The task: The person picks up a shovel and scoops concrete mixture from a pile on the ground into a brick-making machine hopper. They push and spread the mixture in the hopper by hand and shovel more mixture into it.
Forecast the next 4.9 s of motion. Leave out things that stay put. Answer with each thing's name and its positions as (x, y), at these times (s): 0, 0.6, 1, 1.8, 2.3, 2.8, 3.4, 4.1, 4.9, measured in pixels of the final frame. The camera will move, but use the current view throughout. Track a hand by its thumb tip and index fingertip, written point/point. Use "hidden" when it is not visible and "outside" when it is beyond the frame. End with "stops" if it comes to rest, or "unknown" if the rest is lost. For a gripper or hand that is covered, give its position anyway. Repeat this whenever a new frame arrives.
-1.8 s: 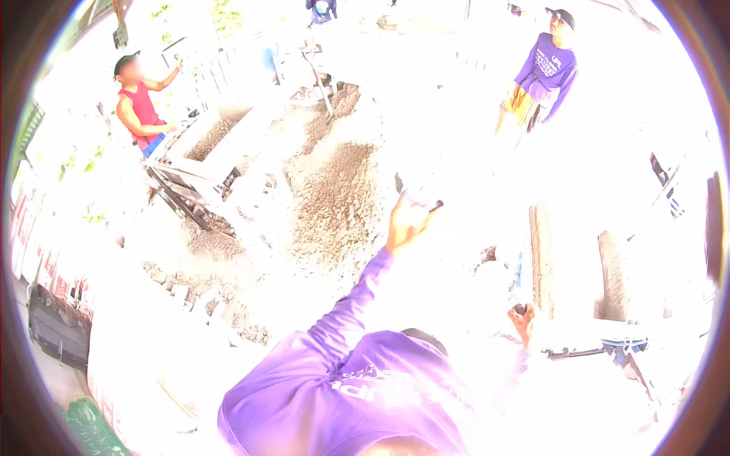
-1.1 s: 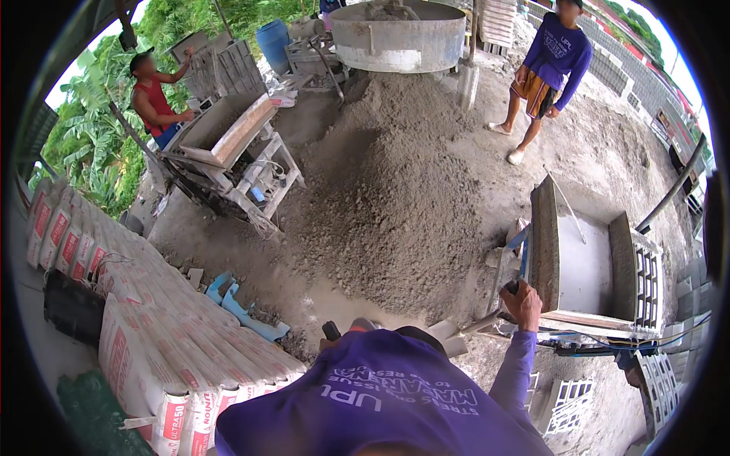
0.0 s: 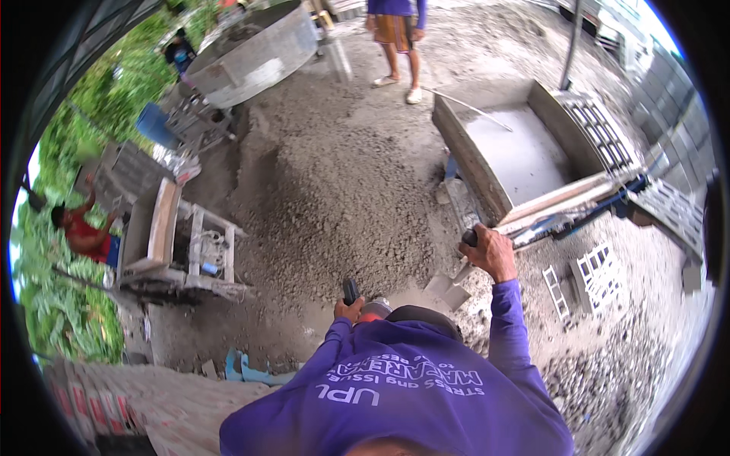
metal shovel with D-handle: (461, 274) hidden hidden (466, 300) (461, 309) (408, 283) (401, 295) (390, 246) (302, 209)
small black handheld device: (350, 291) (453, 256) (475, 302) outside outside hidden hidden hidden hidden
left hand: (364, 298)/(354, 302) (458, 282)/(455, 251) (464, 314)/(478, 284) (536, 266)/(535, 252) (518, 282)/(520, 273) (455, 315)/(468, 303) (314, 285)/(311, 287) (318, 257)/(318, 260) (314, 234)/(322, 237)
right hand: (460, 246)/(478, 239) (470, 275)/(465, 265) (459, 316)/(485, 316) outside outside (427, 363)/(461, 370) (395, 299)/(405, 291) (362, 249)/(370, 234) (281, 213)/(279, 200)

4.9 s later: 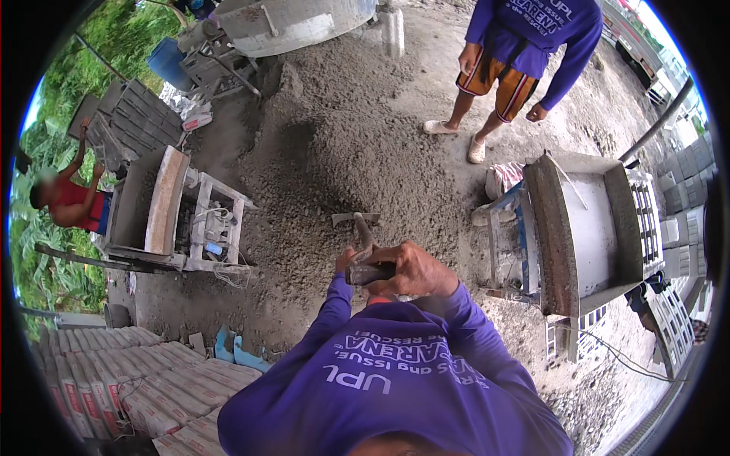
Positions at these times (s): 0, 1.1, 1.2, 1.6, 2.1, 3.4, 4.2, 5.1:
metal shovel with D-handle: (363, 239) (393, 216) (397, 214) (386, 230) (382, 237) (353, 132) (391, 57) (415, 22)
left hand: (357, 250)/(363, 253) (390, 222)/(382, 218) (402, 221)/(392, 215) (401, 229)/(393, 224) (394, 238)/(385, 231) (385, 173)/(380, 173) (402, 95)/(391, 89) (417, 19)/(410, 21)
right hand: (375, 294)/(368, 267) (401, 254)/(386, 233) (402, 257)/(388, 236) (402, 271)/(393, 248) (385, 284)/(379, 261) (402, 105)/(395, 107) (411, 24)/(406, 23) (505, 35)/(512, 48)

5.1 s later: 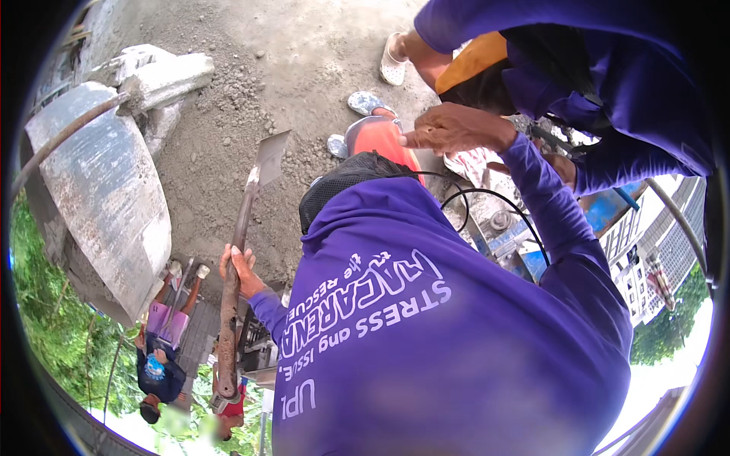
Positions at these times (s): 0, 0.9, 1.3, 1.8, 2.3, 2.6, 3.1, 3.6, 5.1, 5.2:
metal shovel with D-handle: (237, 251) (240, 248) (245, 257) (263, 257) (288, 224) (312, 213) (323, 206) (320, 208) (306, 242) (308, 235)
left hand: (233, 250)/(229, 251) (239, 242)/(233, 239) (242, 256)/(239, 252) (256, 244)/(252, 244) (282, 213)/(279, 219) (303, 201)/(301, 211) (313, 194)/(312, 205) (305, 197)/(303, 206) (310, 202)/(304, 207) (315, 202)/(308, 205)
right hand: (404, 138)/(433, 146) (429, 251)/(428, 243) (425, 213)/(431, 204) (368, 165)/(370, 159) (317, 43)/(322, 39) (296, 28)/(300, 26) (280, 50)/(282, 48) (302, 46)/(304, 52) (305, 290)/(290, 280) (325, 289)/(313, 277)

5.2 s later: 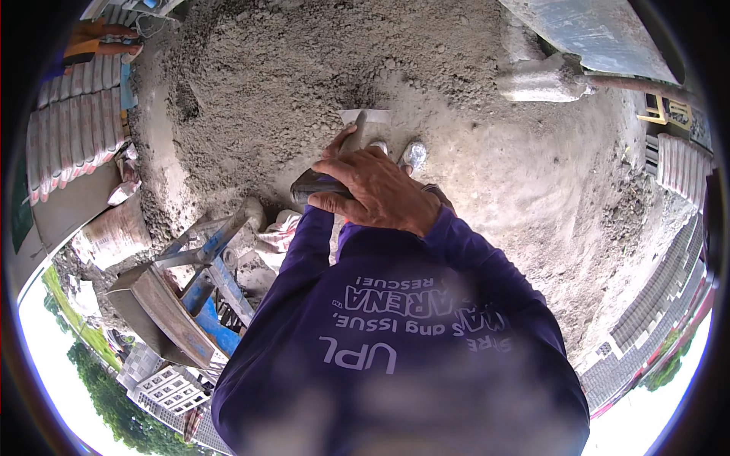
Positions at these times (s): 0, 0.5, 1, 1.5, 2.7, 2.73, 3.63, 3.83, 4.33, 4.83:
metal shovel with D-handle: (348, 148) (423, 179) (473, 137) (494, 172) (514, 155) (512, 162) (506, 191) (508, 203) (518, 205) (518, 212)
left hand: (356, 143)/(354, 129) (404, 137)/(405, 143) (443, 106)/(443, 111) (479, 158)/(477, 163) (505, 141)/(497, 144) (502, 148)/(495, 150) (480, 163)/(476, 167) (489, 179)/(485, 185) (500, 184)/(499, 191) (501, 190)/(495, 195)
right hand: (319, 205)/(323, 168) (473, 283)/(473, 258) (546, 190)/(537, 179) (563, 223)/(556, 215) (568, 241)/(563, 253) (568, 246)/(562, 255) (549, 240)/(546, 248) (551, 252)/(546, 250) (556, 261)/(549, 258) (558, 277)/(549, 274)

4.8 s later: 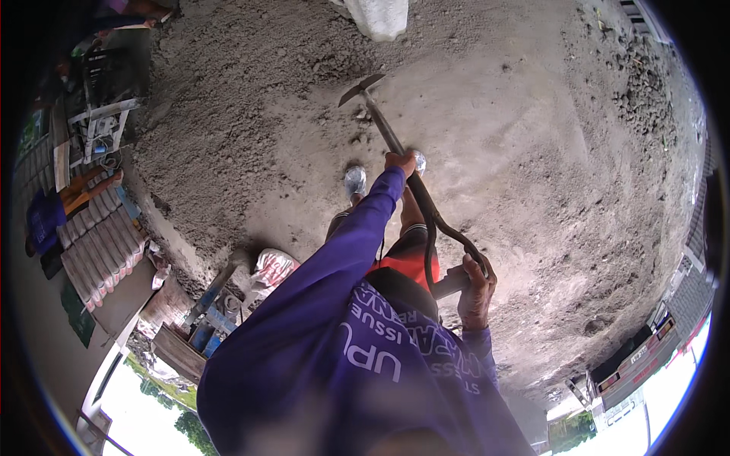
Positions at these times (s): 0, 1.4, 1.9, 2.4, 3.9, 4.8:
metal shovel with D-handle: (411, 177) (494, 148) (324, 158) (410, 122) (139, 113) (159, 119)
left hand: (410, 153)/(409, 162) (471, 133)/(472, 137) (302, 145)/(301, 156) (410, 108)/(413, 114) (126, 146)/(134, 117) (396, 280)/(400, 275)
right hand: (476, 259)/(468, 255) (568, 123)/(573, 126) (426, 92)/(432, 92) (553, 114)/(563, 118) unknown

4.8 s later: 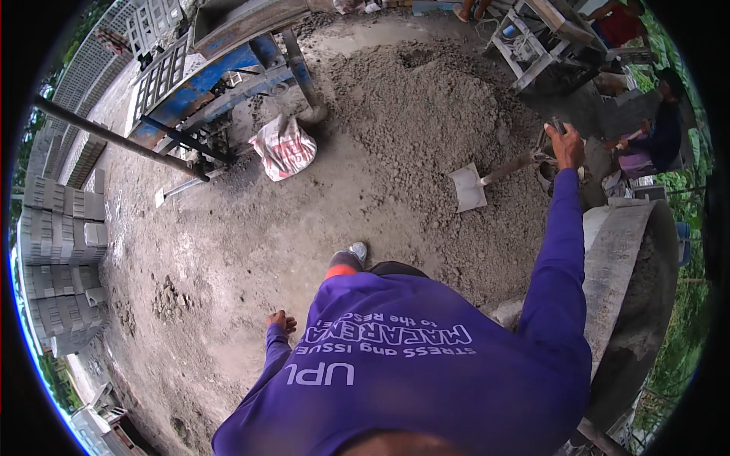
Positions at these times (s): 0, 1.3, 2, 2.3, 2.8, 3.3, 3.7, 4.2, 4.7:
metal shovel with D-handle: (508, 170) (488, 144) stops
left hand: (282, 311)/(284, 311) (322, 275)/(328, 277) (333, 319)/(334, 315) (329, 307)/(327, 305) (335, 275)/(338, 272) (381, 253)/(378, 250) (327, 269)/(327, 279) (328, 347)/(336, 339) (357, 362)/(360, 356)
right hand: (548, 124)/(564, 123) (409, 217)/(408, 233) (383, 232)/(384, 253) (384, 238)/(385, 257) (404, 233)/(400, 251) (451, 235)/(441, 250) (457, 246)/(451, 255) (438, 244)/(440, 262) (447, 244)/(454, 263)

